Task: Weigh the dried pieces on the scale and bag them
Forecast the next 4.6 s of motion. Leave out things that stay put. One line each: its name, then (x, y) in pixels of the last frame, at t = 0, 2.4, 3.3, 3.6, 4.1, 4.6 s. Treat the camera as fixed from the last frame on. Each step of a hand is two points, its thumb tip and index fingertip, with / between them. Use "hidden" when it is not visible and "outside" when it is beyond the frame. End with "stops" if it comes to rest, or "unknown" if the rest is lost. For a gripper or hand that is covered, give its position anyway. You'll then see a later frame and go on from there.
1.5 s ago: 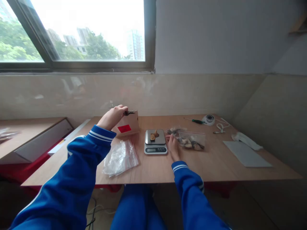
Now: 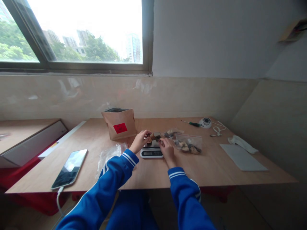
brown paper pouch with red label: (120, 125) (123, 136) (124, 133) (125, 132) (125, 128) (124, 126)
left hand: (150, 137)/(152, 135) (133, 139)/(132, 132) unknown
right hand: (160, 142)/(158, 141) (169, 143)/(165, 142) (170, 143)/(166, 142) (170, 143)/(166, 142) stops

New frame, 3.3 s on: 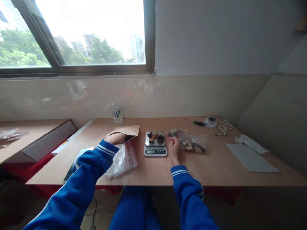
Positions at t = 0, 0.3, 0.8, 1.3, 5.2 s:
brown paper pouch with red label: (128, 131) (128, 130) (127, 126) (124, 122) (124, 122)
right hand: (173, 142)/(169, 141) (173, 142)/(169, 141) (175, 141)/(171, 139) (175, 141)/(171, 139) (165, 141)/(161, 143)

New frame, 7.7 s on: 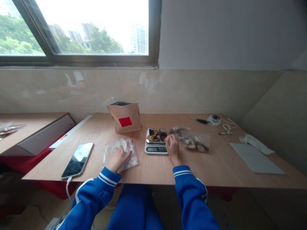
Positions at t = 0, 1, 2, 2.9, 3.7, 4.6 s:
clear zip bag with red seal: (122, 154) (128, 138) (123, 138) (127, 137) stops
dark round dried piece: (163, 136) (163, 136) (160, 136) (148, 131) (133, 137) (135, 138)
bunch of tan and brown dried pieces: (154, 136) (154, 136) (153, 136) (145, 133) (151, 137) (152, 128)
left hand: (130, 149)/(124, 151) (133, 141)/(131, 148) (125, 139)/(128, 147) (134, 140)/(135, 149) (126, 138)/(131, 148) (132, 139)/(134, 149)
right hand: (168, 137)/(165, 141) (160, 146)/(158, 151) (154, 137)/(157, 132) (144, 126)/(141, 129) (146, 137)/(148, 130) (151, 125)/(150, 125)

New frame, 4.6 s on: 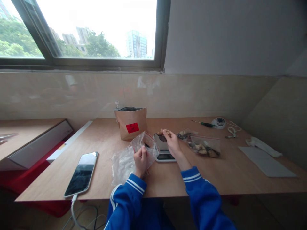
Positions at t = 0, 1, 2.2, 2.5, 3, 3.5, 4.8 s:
clear zip bag with red seal: (143, 149) (144, 149) (146, 146) (158, 150) (160, 157) (163, 157) (166, 159)
bunch of tan and brown dried pieces: (162, 134) (143, 147) (146, 150) (160, 153) (159, 161) (163, 159) (166, 163)
left hand: (144, 147)/(146, 158) (139, 148)/(144, 158) (142, 152)/(146, 157) (143, 145)/(142, 141) (148, 150)/(151, 149) (151, 147)/(152, 152) (153, 148)/(152, 149)
right hand: (163, 131)/(161, 131) (168, 140)/(165, 138) (158, 144)/(155, 142) (169, 142)/(164, 141) (170, 150)/(165, 151) (181, 150)/(177, 149) (183, 151)/(180, 151)

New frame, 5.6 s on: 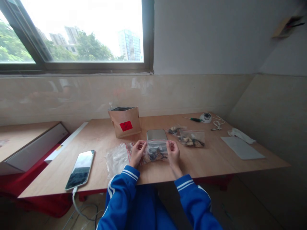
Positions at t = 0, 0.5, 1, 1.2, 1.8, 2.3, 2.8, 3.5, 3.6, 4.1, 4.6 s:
right hand: (168, 143)/(168, 143) (168, 143)/(167, 143) (168, 143)/(167, 143) (166, 143)/(166, 143) (165, 144)/(164, 143) (165, 143)/(165, 144) (162, 145)/(162, 145) (160, 146)/(159, 146) (160, 147)/(159, 147) (161, 146)/(161, 145) (153, 147)/(153, 149)

